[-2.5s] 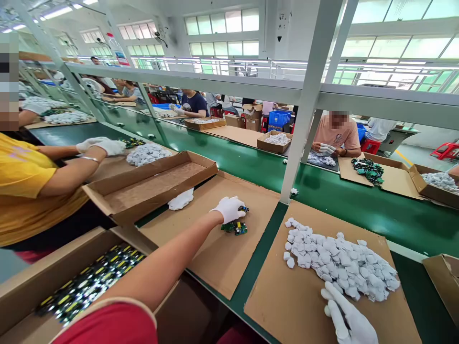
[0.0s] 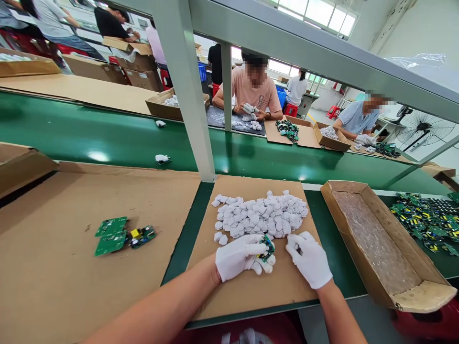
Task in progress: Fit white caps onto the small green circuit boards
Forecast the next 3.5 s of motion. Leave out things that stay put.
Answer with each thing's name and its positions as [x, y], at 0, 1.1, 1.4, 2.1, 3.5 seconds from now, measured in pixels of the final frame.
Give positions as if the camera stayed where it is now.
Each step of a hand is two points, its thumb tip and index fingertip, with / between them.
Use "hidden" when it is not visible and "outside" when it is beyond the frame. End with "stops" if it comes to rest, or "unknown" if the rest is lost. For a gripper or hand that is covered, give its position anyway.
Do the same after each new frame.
small white plastic cap: hidden [294, 243] [294, 243] [281, 250] hidden
left hand: [270, 247]/[268, 252] [274, 253]/[274, 250] [272, 262]/[276, 254] [276, 257]/[279, 245] [275, 247]/[274, 249]
right hand: [292, 242]/[291, 240] [295, 278]/[298, 249] [297, 276]/[297, 248] [295, 258]/[293, 245] [264, 260]/[266, 239]

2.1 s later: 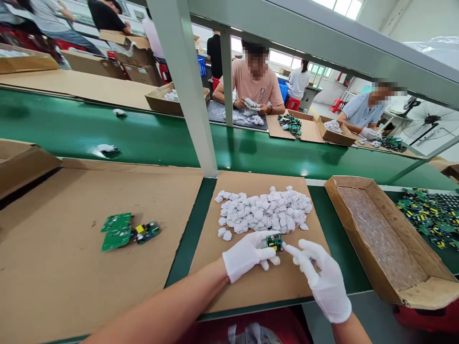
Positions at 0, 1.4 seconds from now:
left hand: [281, 254]/[284, 241] [280, 243]/[279, 246]
right hand: [300, 254]/[298, 241] [269, 256]/[270, 235]

